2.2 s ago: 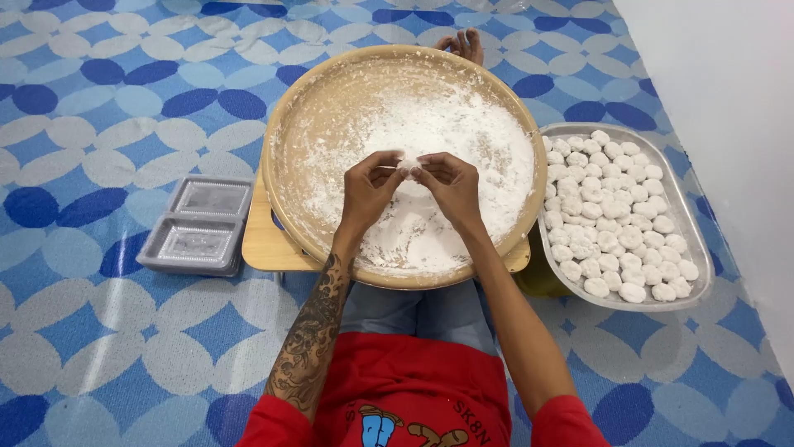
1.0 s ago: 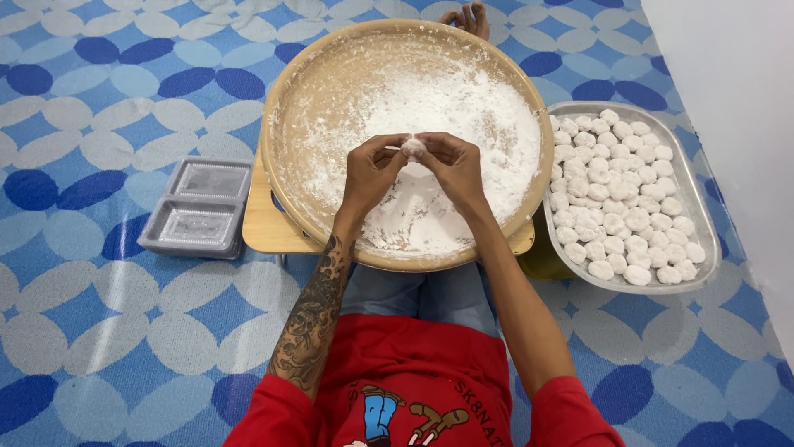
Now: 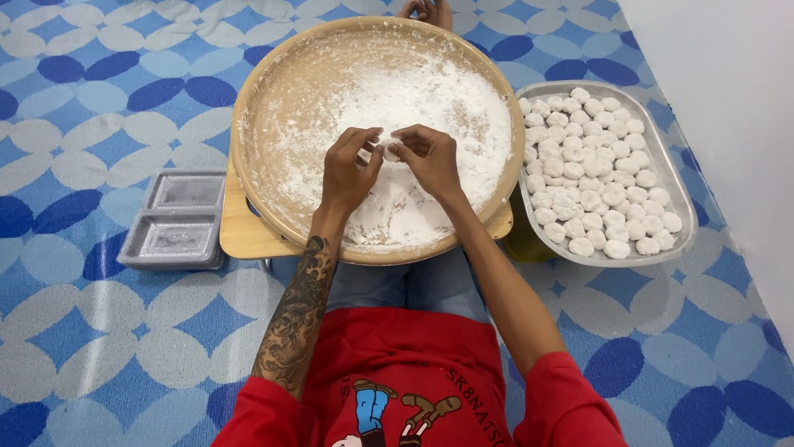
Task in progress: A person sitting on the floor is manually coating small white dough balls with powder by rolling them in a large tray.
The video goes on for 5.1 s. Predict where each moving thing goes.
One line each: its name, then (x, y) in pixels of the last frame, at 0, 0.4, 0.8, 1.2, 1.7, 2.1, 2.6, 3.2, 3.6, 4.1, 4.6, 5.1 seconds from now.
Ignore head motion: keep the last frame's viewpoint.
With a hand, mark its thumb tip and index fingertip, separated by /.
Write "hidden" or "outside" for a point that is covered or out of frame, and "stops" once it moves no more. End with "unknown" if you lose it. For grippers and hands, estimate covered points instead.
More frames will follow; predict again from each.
small white dough ball: (391, 150) (390, 147) (394, 149) (422, 152) (495, 129) (553, 124) (550, 138) hidden hidden hidden hidden hidden
left hand: (380, 147)/(382, 130) (381, 148)/(383, 133) (376, 143)/(382, 130) (384, 144)/(390, 133) (489, 128)/(490, 115) (545, 131)/(545, 120) (539, 145)/(544, 131) (533, 143)/(539, 130) (518, 139)/(523, 127) (494, 142)/(500, 131) (384, 159)/(387, 146) (366, 194)/(367, 166)
right hand: (389, 145)/(391, 132) (387, 145)/(388, 133) (396, 144)/(397, 132) (423, 149)/(423, 135) (496, 128)/(501, 115) (558, 128)/(567, 114) (553, 145)/(556, 134) (551, 130)/(551, 118) (546, 145)/(543, 136) (514, 153)/(509, 142) (406, 179)/(400, 163) (382, 174)/(374, 157)

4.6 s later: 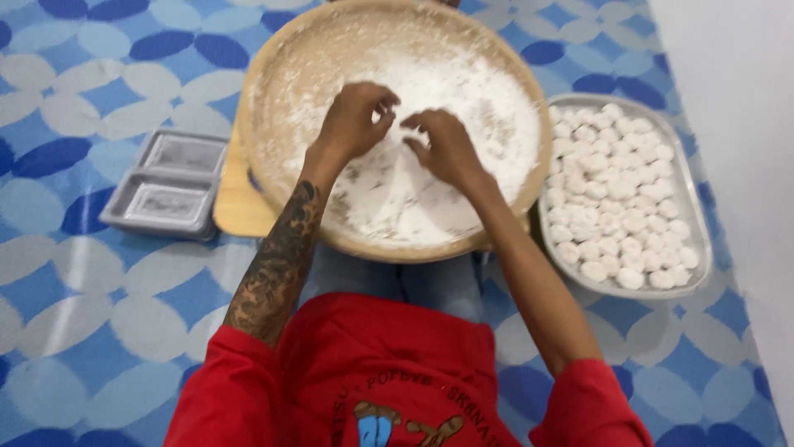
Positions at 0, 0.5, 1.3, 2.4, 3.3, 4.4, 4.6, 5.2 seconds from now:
small powdered dough piece: hidden hidden hidden hidden (390, 138) (384, 136) (393, 136) (411, 145)
large floury dough lump: (367, 123) (367, 123) (363, 132) (367, 135) (364, 139) (362, 137) (366, 135) (371, 141)
left hand: (388, 118)/(393, 104) (364, 156)/(369, 124) (355, 153)/(359, 115) (369, 155)/(372, 123) (369, 148)/(370, 134) (368, 148)/(368, 131) (380, 148)/(376, 113) (378, 145)/(381, 135)
right hand: (409, 144)/(405, 124) (384, 135)/(378, 116) (375, 134)/(375, 118) (375, 139)/(384, 116) (383, 154)/(379, 119) (379, 140)/(388, 129) (388, 144)/(388, 127) (407, 150)/(407, 142)

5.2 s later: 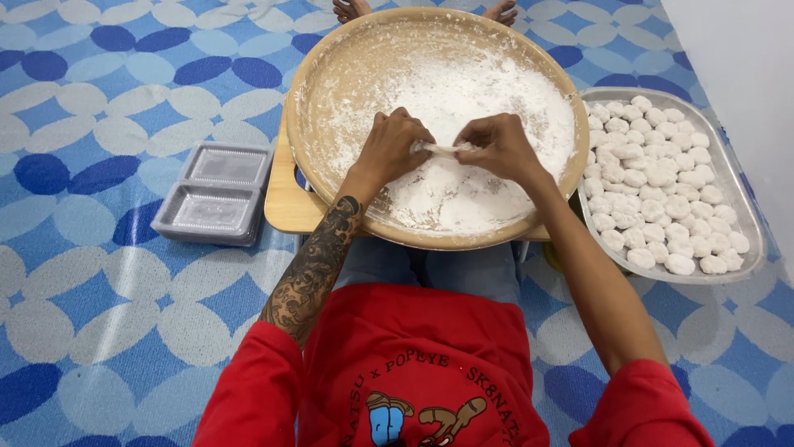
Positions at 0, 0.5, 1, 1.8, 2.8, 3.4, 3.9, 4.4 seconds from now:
small powdered dough piece: (464, 149) (477, 138) (459, 140) (501, 123) (463, 163) (463, 169) (456, 170) (454, 167)
large floury dough lump: (421, 148) (419, 145) (423, 150) (401, 138) hidden (390, 138) hidden hidden
left hand: (426, 152)/(429, 142) (426, 148)/(429, 135) (432, 157)/(436, 140) (408, 135)/(394, 119) (447, 169)/(449, 159) (450, 166)/(452, 165) (452, 157)/(447, 123) (419, 138)/(433, 116)
right hand: (459, 154)/(459, 146) (473, 149)/(475, 134) (444, 149)/(452, 134) (493, 132)/(495, 112) (472, 170)/(467, 159) (467, 173)/(461, 164) (458, 170)/(458, 155) (458, 163)/(453, 155)

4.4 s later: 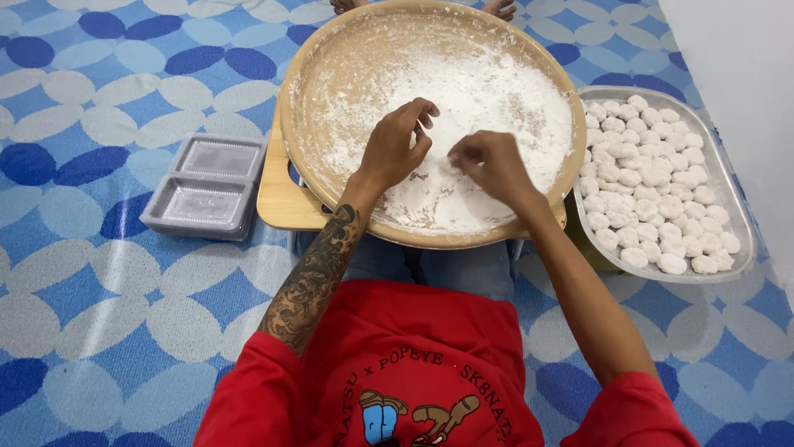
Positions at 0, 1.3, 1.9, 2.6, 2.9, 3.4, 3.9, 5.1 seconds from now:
small powdered dough piece: (454, 165) (455, 186) (451, 179) (449, 177) (452, 174) (444, 174) stops
right hand: (458, 161)/(454, 152) (461, 194)/(454, 183) (447, 175)/(450, 169) (451, 187)/(445, 168) (450, 171)/(448, 150) (449, 174)/(448, 164) (453, 181)/(445, 166) (449, 164)/(445, 153)

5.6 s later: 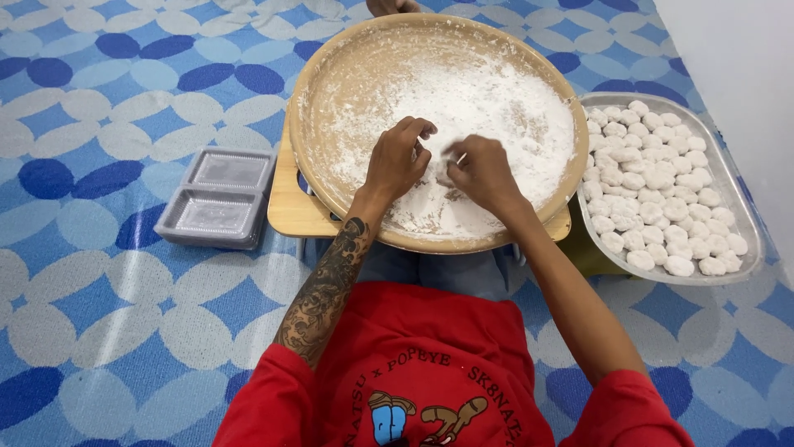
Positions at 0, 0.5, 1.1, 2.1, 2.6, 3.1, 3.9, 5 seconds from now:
small powdered dough piece: (447, 173) (449, 175) (453, 171) (453, 177) (454, 179) (462, 165) (452, 168) (451, 171)
right hand: (451, 165)/(446, 154) (457, 177)/(453, 163) (459, 172)/(450, 152) (456, 171)/(453, 162) (456, 174)/(452, 170) (461, 172)/(460, 156) (456, 169)/(451, 158) (453, 179)/(450, 161)

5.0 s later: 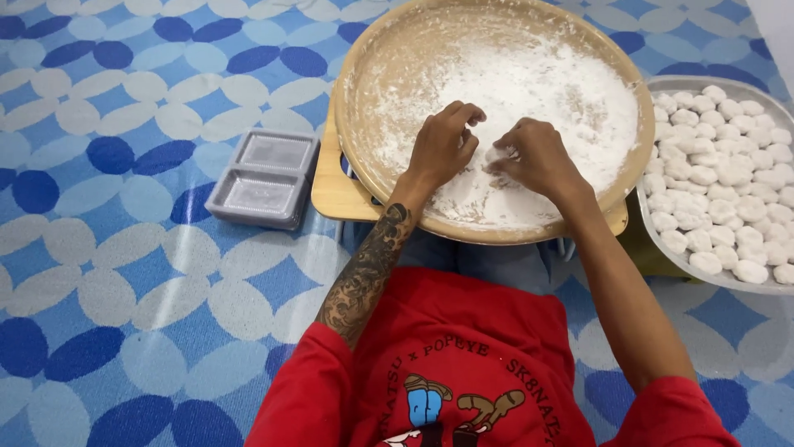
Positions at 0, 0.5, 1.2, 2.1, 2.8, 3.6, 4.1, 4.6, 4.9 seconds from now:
small powdered dough piece: (498, 159) (494, 157) (505, 145) (500, 147) (499, 155) (499, 160) (499, 163) (506, 153) (503, 169)
right hand: (500, 167)/(497, 148) (499, 156)/(493, 147) (509, 150)/(502, 130) (502, 153)/(499, 140) (505, 161)/(500, 153) (507, 156)/(500, 151) (498, 166)/(497, 161) (514, 147)/(510, 137) (507, 179)/(504, 158)

